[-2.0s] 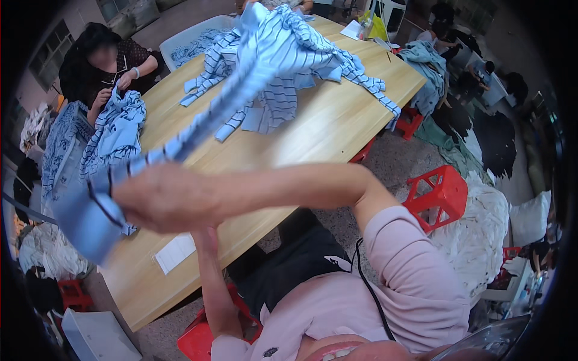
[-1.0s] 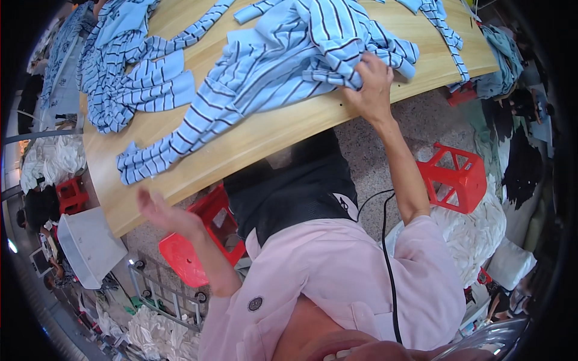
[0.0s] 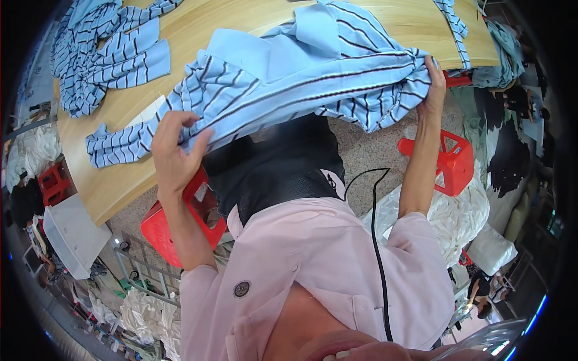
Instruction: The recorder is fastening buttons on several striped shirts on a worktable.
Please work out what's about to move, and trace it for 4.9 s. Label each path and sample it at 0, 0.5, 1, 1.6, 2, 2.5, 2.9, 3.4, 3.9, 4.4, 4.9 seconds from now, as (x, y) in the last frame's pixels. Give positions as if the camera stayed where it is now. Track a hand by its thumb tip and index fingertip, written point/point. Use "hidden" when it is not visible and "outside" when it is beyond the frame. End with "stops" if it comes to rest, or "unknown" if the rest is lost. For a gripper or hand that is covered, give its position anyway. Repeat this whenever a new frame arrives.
light blue striped collared shirt: (303, 81) (302, 81) (285, 78) (268, 85) (285, 79) (264, 103) (280, 103) (313, 97) (317, 103) (296, 104) (304, 102)
left hand: (208, 130)/(194, 119) (242, 48)/(240, 39) (195, 38)/(191, 29) (168, 34)/(174, 38) (210, 130)/(205, 111) (256, 218)/(274, 201) (272, 160)/(270, 147) (299, 118)/(297, 106) (292, 100)/(287, 89) (288, 108)/(293, 106) (246, 142)/(258, 134)
right hand: (427, 59)/(421, 53) (428, 91)/(423, 76) (426, 84)/(421, 73) (424, 74)/(422, 64) (429, 83)/(426, 72) (307, 124)/(290, 114) (342, 201)/(342, 191) (334, 226)/(339, 231) (285, 247)/(306, 242) (216, 258)/(222, 251) (221, 195)/(229, 192)

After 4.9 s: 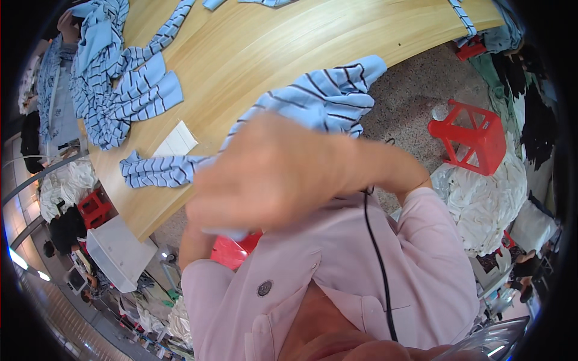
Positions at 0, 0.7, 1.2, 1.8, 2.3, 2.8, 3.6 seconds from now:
light blue striped collared shirt: (303, 106) (242, 162) (214, 116) (285, 109) (321, 101) (429, 150) (454, 131)
left hand: (262, 151)/(273, 141) (222, 134)/(232, 107) (236, 24)/(236, 8) (221, 128)/(238, 110) (248, 99)/(261, 77) (316, 162)/(315, 134) (353, 139)/(357, 98)
right hand: (230, 203)/(233, 200) (117, 220)/(86, 196) (282, 25)/(265, 17) (217, 23)/(212, 1) outside (448, 122)/(439, 97) (495, 98)/(498, 104)

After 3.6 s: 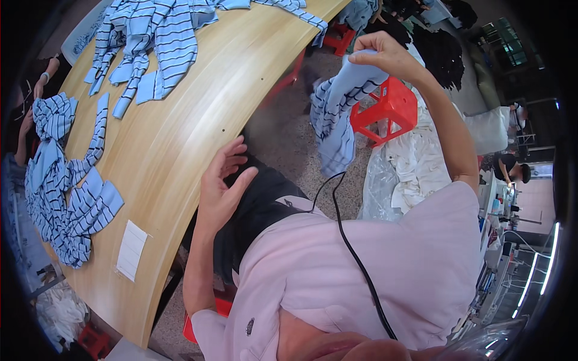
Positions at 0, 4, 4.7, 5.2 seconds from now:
light blue striped collared shirt: (336, 113) (153, 184) (161, 172) (165, 164)
left hand: (254, 171)/(242, 139) (159, 266)/(137, 253) (173, 191)/(165, 195) (176, 192)/(166, 193)
right hand: (349, 61)/(359, 63) (255, 33)/(246, 34) (246, 135)/(242, 118) (233, 97)/(232, 92)

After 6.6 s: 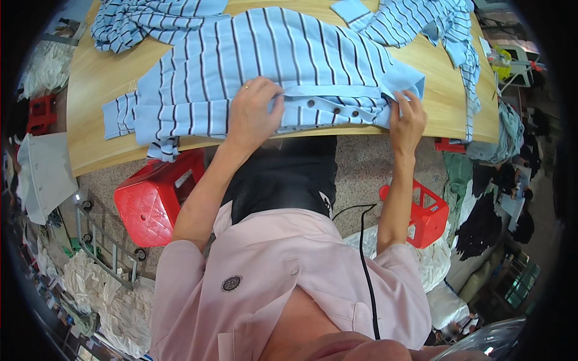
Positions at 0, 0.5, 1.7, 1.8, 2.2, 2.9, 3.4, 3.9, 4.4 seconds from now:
light blue striped collared shirt: (271, 77) (249, 65) (266, 73) (266, 74) (275, 70) (248, 69) (251, 70) (273, 70) (278, 68)
left hand: (280, 97)/(280, 92) (285, 93)/(287, 90) (283, 91)/(279, 86) (286, 91)/(282, 87) (283, 94)/(281, 91) (289, 103)/(284, 96) (287, 99)/(283, 95) (293, 108)/(298, 94) (302, 100)/(304, 88)
right hand: (396, 103)/(397, 92) (293, 105)/(292, 98) (298, 105)/(294, 97) (299, 106)/(296, 98) (296, 112)/(294, 102) (300, 106)/(301, 104) (301, 101)/(297, 98) (317, 110)/(314, 100) (350, 92)/(349, 80)

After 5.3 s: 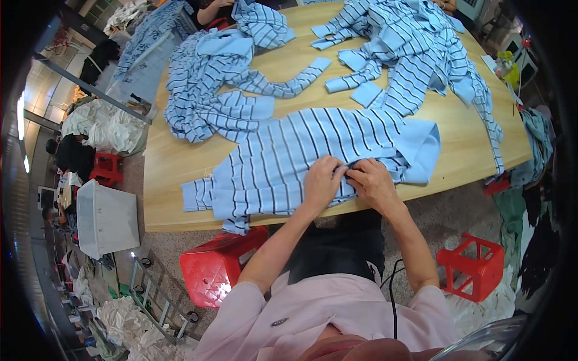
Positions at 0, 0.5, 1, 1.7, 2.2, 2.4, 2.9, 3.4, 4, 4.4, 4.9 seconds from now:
light blue striped collared shirt: (307, 155) (308, 153) (308, 153) (309, 154) (321, 152) (320, 152) (320, 152) (321, 154) (314, 158) (320, 156) (320, 156)
left hand: (344, 168)/(340, 168) (346, 171)/(343, 168) (347, 171)/(345, 170) (352, 185)/(350, 178) (346, 185)/(344, 178) (344, 186)/(343, 177) (342, 184)/(340, 177) (340, 178)/(340, 172) (330, 192)/(337, 179) (348, 177)/(352, 169) (357, 174)/(355, 169)
right hand: (352, 181)/(350, 173) (354, 179)/(352, 175) (355, 179)/(353, 176) (358, 180)/(361, 180) (355, 188)/(355, 184) (352, 186)/(355, 180) (354, 183)/(357, 183) (353, 183)/(357, 185) (361, 189)/(363, 181) (363, 189)/(360, 179) (367, 185)/(365, 179)

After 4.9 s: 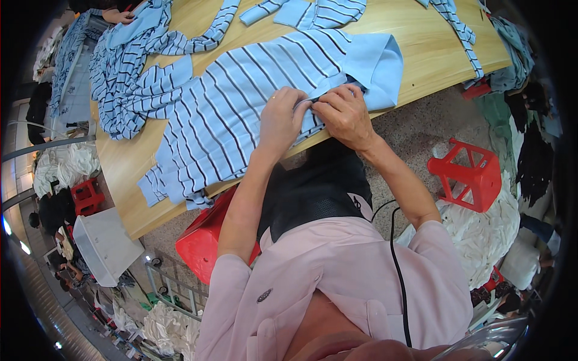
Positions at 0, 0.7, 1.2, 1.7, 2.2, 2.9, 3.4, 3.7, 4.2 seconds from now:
left hand: (307, 104)/(303, 99) (310, 112)/(308, 104) (306, 112)/(308, 103) (301, 112)/(303, 106) (311, 114)/(306, 102) (316, 97)/(313, 98) (315, 99)/(314, 98) (318, 100)/(314, 99) (321, 104)/(318, 104)
right hand: (322, 113)/(318, 107) (321, 113)/(321, 110) (318, 109)/(319, 106) (317, 104)/(315, 101) (325, 117)/(324, 108) (341, 102)/(337, 89) (329, 113)/(323, 105) (333, 112)/(326, 104) (336, 109)/(331, 102)

